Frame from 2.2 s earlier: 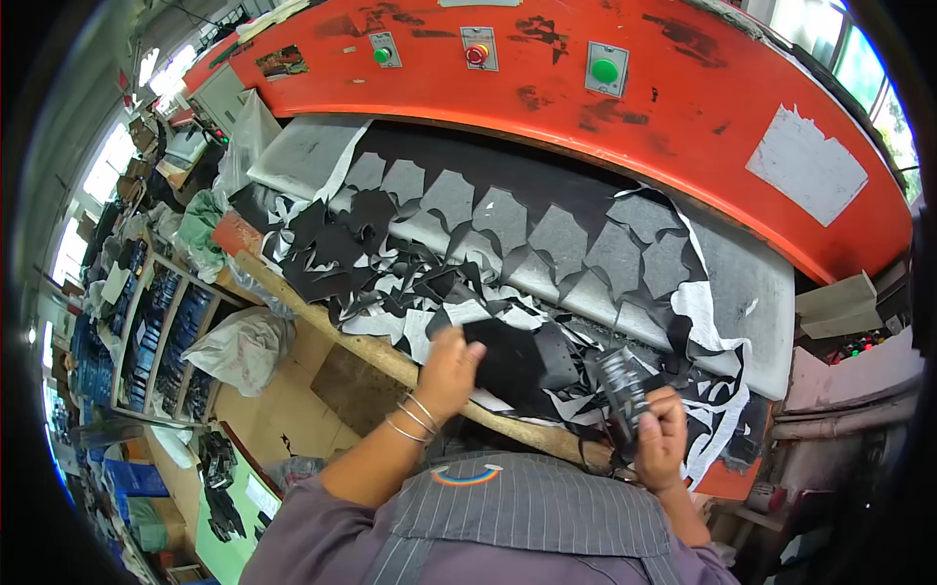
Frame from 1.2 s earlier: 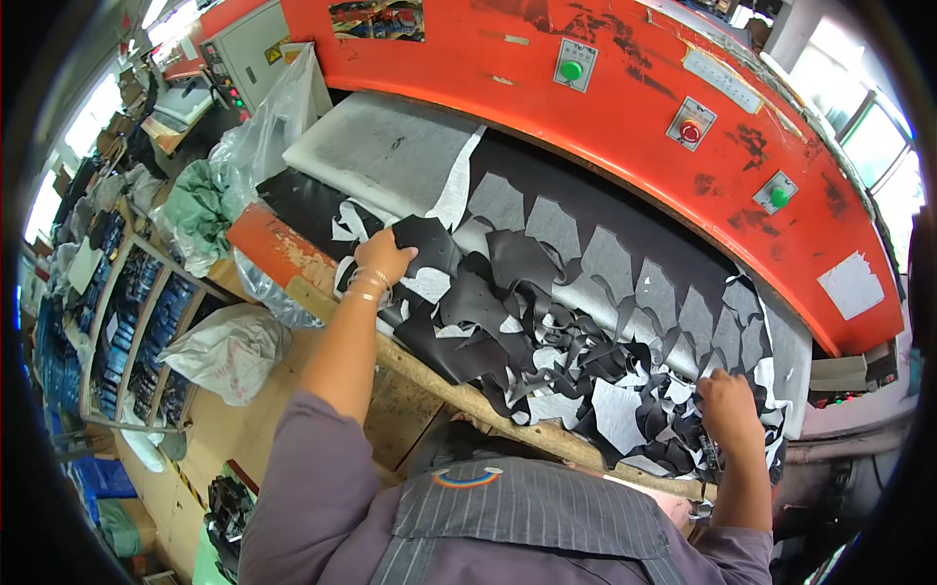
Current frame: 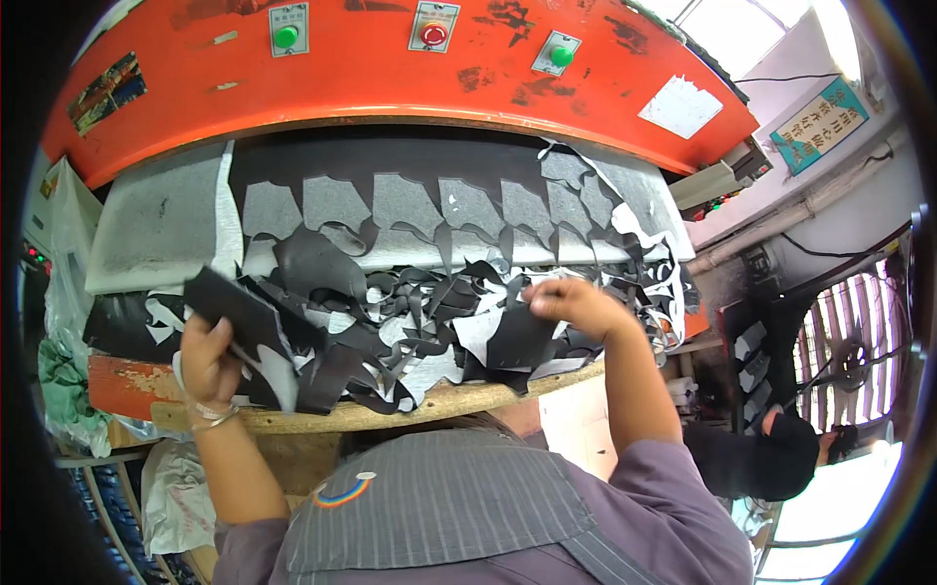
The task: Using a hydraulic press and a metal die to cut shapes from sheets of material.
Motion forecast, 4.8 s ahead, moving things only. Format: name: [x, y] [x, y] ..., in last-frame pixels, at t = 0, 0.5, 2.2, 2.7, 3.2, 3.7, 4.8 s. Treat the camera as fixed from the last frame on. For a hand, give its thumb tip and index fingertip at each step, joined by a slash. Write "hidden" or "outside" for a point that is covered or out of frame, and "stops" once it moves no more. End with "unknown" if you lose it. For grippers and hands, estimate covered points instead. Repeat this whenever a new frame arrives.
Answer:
metal cutting die: [630, 311] [630, 311] [630, 311] [630, 311] [630, 311] [635, 308] [323, 176]
large black leather sheet: [410, 161] [410, 161] [410, 161] [410, 161] [451, 175] [440, 178] [456, 183]
black leather cutout: [512, 336] [503, 369] hidden hidden hidden hidden hidden
stack of black leather cutouts: [246, 329] [324, 256] outside outside hidden hidden hidden
left hand: [232, 319]/[234, 286] [300, 251]/[278, 233] outside [492, 345]/[469, 308] [458, 378]/[437, 348] [309, 226]/[287, 214] [274, 221]/[266, 184]
right hand: [533, 308]/[533, 305] [513, 362]/[517, 346] [469, 140]/[454, 116] [618, 202]/[612, 189] [626, 219]/[621, 212] [641, 300]/[638, 284] [353, 163]/[360, 160]

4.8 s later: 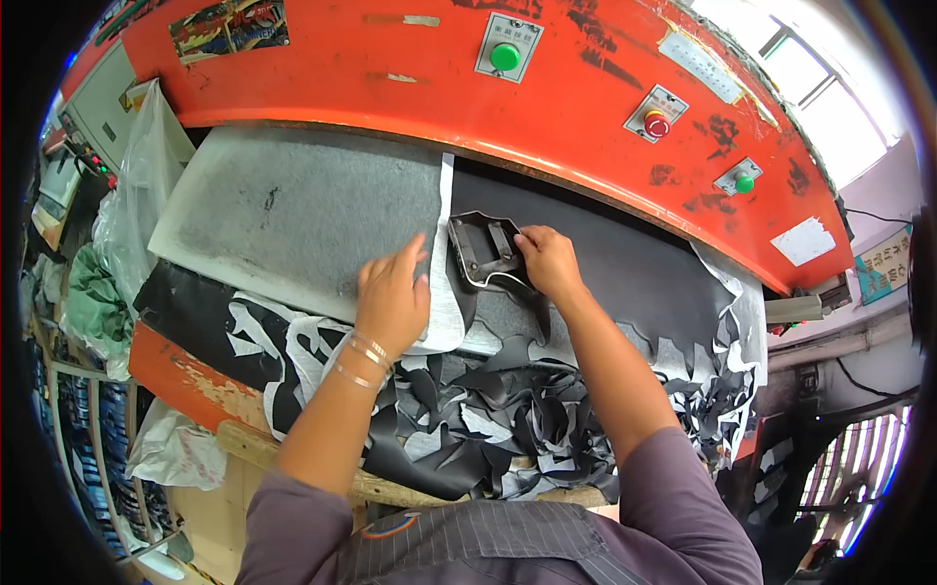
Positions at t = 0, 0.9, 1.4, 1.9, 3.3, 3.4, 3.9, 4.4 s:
metal cutting die: [488, 249] [494, 250] [531, 301] hidden [522, 351] [510, 366] [569, 275] [575, 264]
sliding press table with grey cutting board: [454, 344] [454, 344] [454, 344] [510, 443] [507, 348] stops
white-backed leather cutout: hidden hidden hidden hidden [472, 386] [470, 412] [443, 402] [443, 402]
left hand: [421, 284]/[421, 238] [432, 257]/[432, 203] [477, 222]/[475, 206] [483, 499]/[463, 496] [478, 383]/[480, 349] [450, 407]/[453, 390] [507, 315]/[507, 283] [517, 294]/[520, 266]
right hand: [517, 238]/[521, 234] [515, 302]/[537, 246] [791, 297]/[796, 282] [566, 513]/[576, 478] [510, 413]/[509, 363] [506, 418]/[504, 370] [565, 317]/[580, 262] [582, 316]/[600, 268]

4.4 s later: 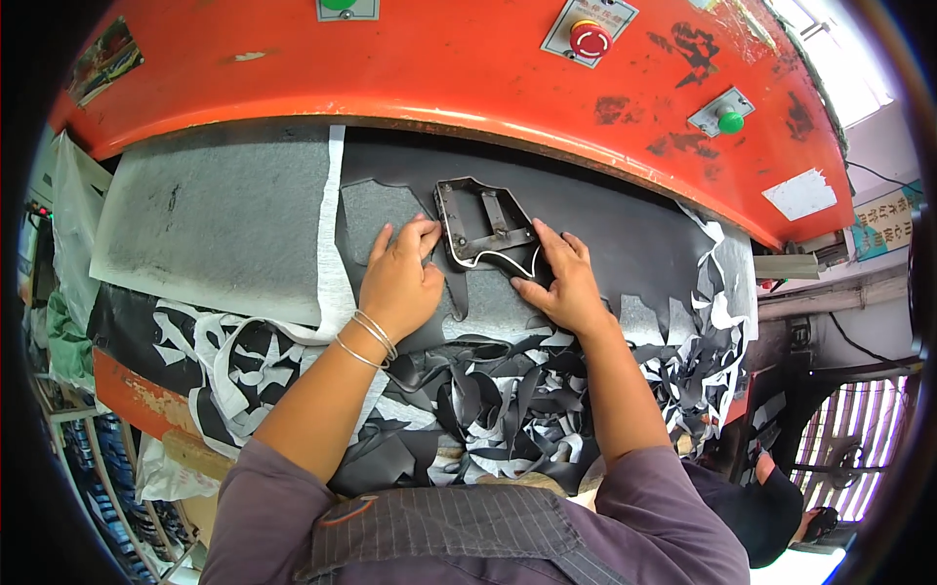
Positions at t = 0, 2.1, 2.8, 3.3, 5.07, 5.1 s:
metal cutting die: [486, 227] [469, 243] [491, 397] [600, 252] [613, 319] [613, 319]
black leather cutout: hidden hidden [462, 373] [472, 255] [393, 305] [393, 305]
left hand: [426, 267]/[427, 233] [467, 495]/[467, 434] [477, 377]/[482, 303] [533, 253]/[483, 198] [371, 225]/[369, 213] [302, 219]/[306, 211]
right hand: [518, 286]/[537, 224] [485, 309]/[482, 229] [493, 434]/[496, 368] [577, 278]/[585, 235] [739, 274]/[778, 249] [773, 265]/[812, 247]

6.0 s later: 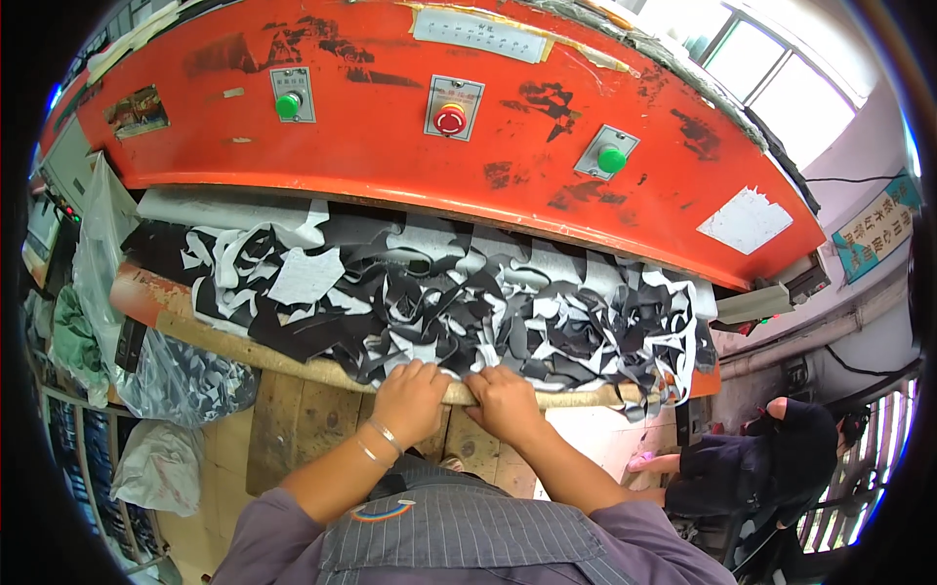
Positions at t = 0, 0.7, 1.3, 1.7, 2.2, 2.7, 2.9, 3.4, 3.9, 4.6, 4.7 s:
metal cutting die: hidden [495, 172] [547, 207] [542, 211] [547, 206] [550, 214] [550, 214] [550, 214] [550, 214] [583, 247] [584, 253]
sliding press table with grey cutting board: [439, 307] [447, 293] [447, 293] [447, 293] [447, 293] [447, 293] [447, 293] [453, 315] [472, 284] [523, 270] [523, 270]
white-backed leather cutout: hidden hidden hidden hidden hidden hidden hidden hidden hidden [537, 266] [532, 287]
left hand: [445, 404]/[443, 385] [473, 253]/[458, 219] [447, 270]/[438, 235] [504, 236]/[501, 199] [506, 236]/[503, 200] [317, 89]/[322, 93] [301, 96]/[298, 117] [474, 411]/[478, 385] [511, 357]/[495, 348] [550, 271]/[540, 240] [542, 286]/[534, 279]
right hand: [472, 411]/[473, 388] [498, 220]/[496, 187] [541, 251]/[542, 222] [555, 256]/[568, 215] [561, 260]/[574, 222] [591, 175]/[617, 154] [601, 171]/[618, 168] [510, 411]/[512, 387] [545, 312]/[543, 281] [578, 295]/[565, 258] [582, 299]/[570, 261]

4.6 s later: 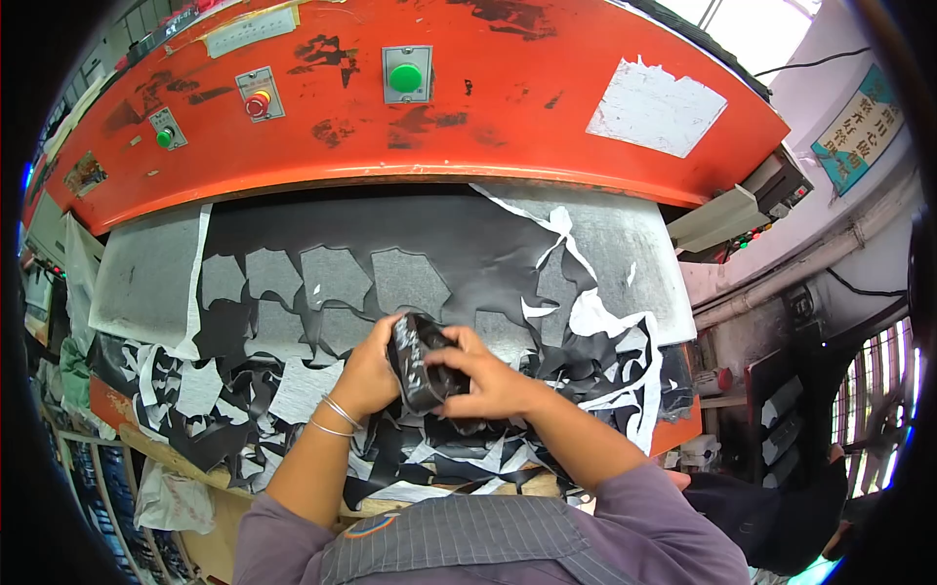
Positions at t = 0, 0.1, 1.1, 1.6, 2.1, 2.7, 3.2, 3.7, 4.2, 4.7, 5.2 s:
metal cutting die: [425, 363] [429, 369] [490, 268] [487, 281] [487, 281] [487, 281] [487, 281] [503, 270] [506, 376] [502, 237] [511, 235]
sliding press table with grey cutting board: [395, 358] [395, 358] [395, 358] [382, 363] [312, 456] [378, 401] [404, 362] stops
white-backed leather cutout: [398, 366] [403, 385] [446, 403] [446, 403] [446, 403] [447, 399] [430, 419] [463, 370] hidden hidden hidden
white-backed leather cutout: hidden hidden hidden hidden hidden hidden hidden hidden [470, 382] [351, 379] [368, 392]
left hand: [418, 368]/[403, 327] [417, 382]/[408, 372] [449, 327]/[436, 277] [324, 300]/[318, 269] [95, 279]/[111, 296] [431, 410]/[415, 378] [419, 424]/[410, 410] [449, 356]/[449, 344] [482, 397]/[476, 386] [328, 394]/[313, 389] [348, 399]/[334, 394]
right hand: [444, 409]/[430, 354] [454, 409]/[438, 355] [516, 322]/[531, 272] [549, 373]/[579, 336] [363, 281]/[409, 257] [434, 498]/[435, 479] [450, 462]/[453, 432] [508, 315]/[513, 271] [506, 422]/[504, 379] [499, 272]/[508, 239] [517, 285]/[545, 241]

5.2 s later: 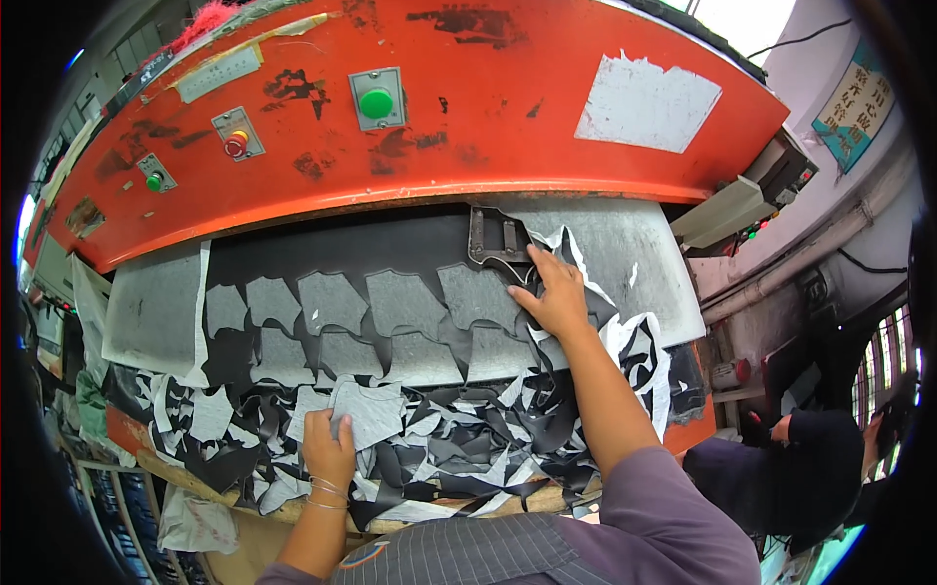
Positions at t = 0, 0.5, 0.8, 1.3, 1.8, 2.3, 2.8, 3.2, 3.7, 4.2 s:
white-backed leather cutout: [367, 412] [362, 414] [309, 398] stops
left hand: [347, 420]/[333, 416] [324, 399]/[298, 376] [447, 304]/[430, 250] [458, 283]/[446, 225] [462, 283]/[449, 224] unknown
right hand: [514, 293]/[539, 245] [507, 296]/[528, 259] stops

